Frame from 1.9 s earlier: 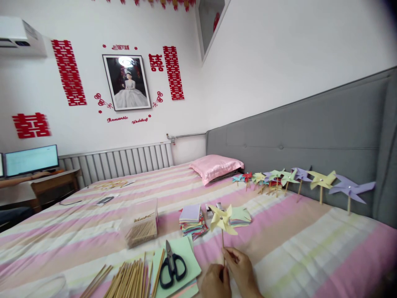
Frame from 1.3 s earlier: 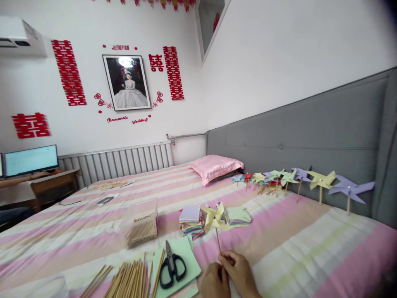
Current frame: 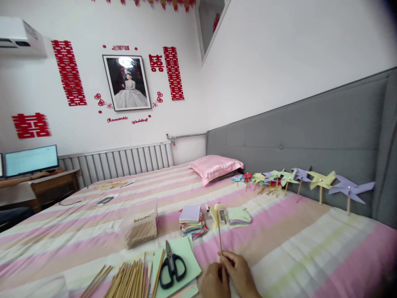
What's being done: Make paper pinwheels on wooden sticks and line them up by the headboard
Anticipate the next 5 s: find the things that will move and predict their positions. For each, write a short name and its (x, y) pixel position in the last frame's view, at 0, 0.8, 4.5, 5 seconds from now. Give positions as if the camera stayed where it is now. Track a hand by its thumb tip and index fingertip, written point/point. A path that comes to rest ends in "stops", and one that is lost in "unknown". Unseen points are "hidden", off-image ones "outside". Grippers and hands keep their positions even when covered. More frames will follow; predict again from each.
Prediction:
pale yellow paper pinwheel on a wooden stick: (216, 217) (219, 218) (327, 173) (326, 176)
right hand: (221, 255)/(217, 253) (222, 255)/(217, 252) (329, 198)/(332, 200) (301, 191)/(300, 190)

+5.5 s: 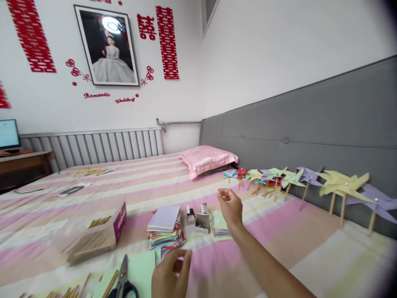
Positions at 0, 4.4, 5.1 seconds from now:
light green paper square with diagonal cuts: (219, 219) (235, 216) (228, 218)
right hand: (221, 193)/(219, 191) (230, 230)/(232, 216) (231, 225)/(230, 219)

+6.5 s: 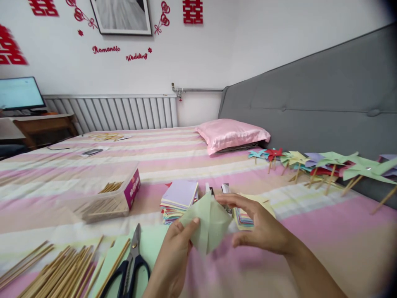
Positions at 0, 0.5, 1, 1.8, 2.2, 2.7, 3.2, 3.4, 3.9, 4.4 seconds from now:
light green paper square with diagonal cuts: (208, 223) (213, 235) (211, 231) (214, 216) (218, 206) (206, 230) (209, 234) (211, 235) (210, 235) (213, 235)
left hand: (203, 214)/(208, 205) (208, 219)/(211, 210) (211, 221)/(212, 214) (203, 211)/(204, 208) (184, 202)/(206, 208) (201, 216)/(204, 206) (205, 219)/(212, 214) (209, 220)/(217, 218) (210, 217)/(217, 216) (216, 221)/(221, 220)
right hand: (229, 247)/(217, 202) (223, 224)/(217, 196) (222, 222)/(217, 197) (222, 215)/(217, 205) (226, 211)/(223, 212) (225, 223)/(218, 225) (230, 239)/(224, 235) (228, 241)/(226, 240) (223, 236)/(228, 236) (223, 236)/(228, 236)

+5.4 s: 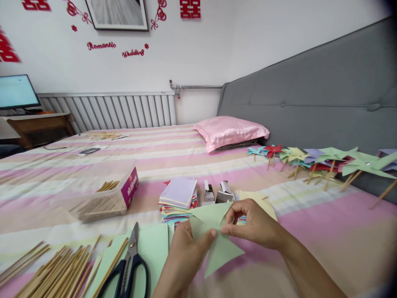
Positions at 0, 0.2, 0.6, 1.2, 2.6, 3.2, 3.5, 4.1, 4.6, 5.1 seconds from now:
light green paper square with diagonal cuts: (215, 232) (216, 231) (214, 223) (222, 230) (203, 219) (209, 221) (211, 221) (213, 221) stops
left hand: (224, 229)/(223, 216) (224, 227)/(221, 214) (215, 214)/(212, 204) (211, 213)/(214, 208) (200, 213)/(200, 205) (210, 215)/(212, 215) (213, 214)/(216, 212) (214, 215)/(214, 213) stops
right hand: (222, 231)/(228, 232) (222, 229)/(227, 225) (221, 216)/(219, 185) (227, 221)/(219, 192) (230, 214)/(224, 210) (223, 225)/(225, 225) (220, 221)/(225, 222) (220, 216)/(228, 222) stops

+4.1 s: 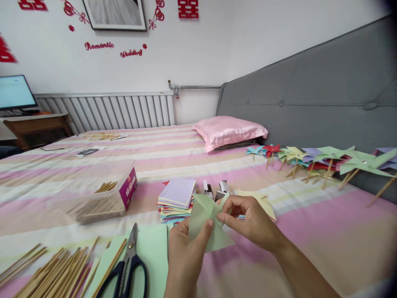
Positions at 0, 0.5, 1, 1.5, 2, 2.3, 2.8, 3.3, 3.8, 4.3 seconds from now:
light green paper square with diagonal cuts: (212, 221) (212, 221) (213, 221) (212, 221) (220, 225) (223, 233) (222, 233) (196, 219) (198, 219) (200, 217)
left hand: (213, 215)/(213, 213) (213, 217)/(213, 213) (214, 217)/(214, 213) (213, 216)/(214, 213) (219, 220)/(221, 212) (227, 227)/(227, 225) (226, 227)/(225, 220) (195, 212)/(193, 206) (197, 211)/(195, 202) (200, 211)/(201, 210)
right hand: (218, 216)/(226, 222) (218, 218)/(226, 222) (219, 217)/(227, 222) (217, 217)/(221, 208) (224, 218)/(220, 188) (226, 229)/(216, 193) (223, 228)/(215, 190) (230, 207)/(227, 202) (213, 242)/(208, 236) (211, 223)/(214, 226)

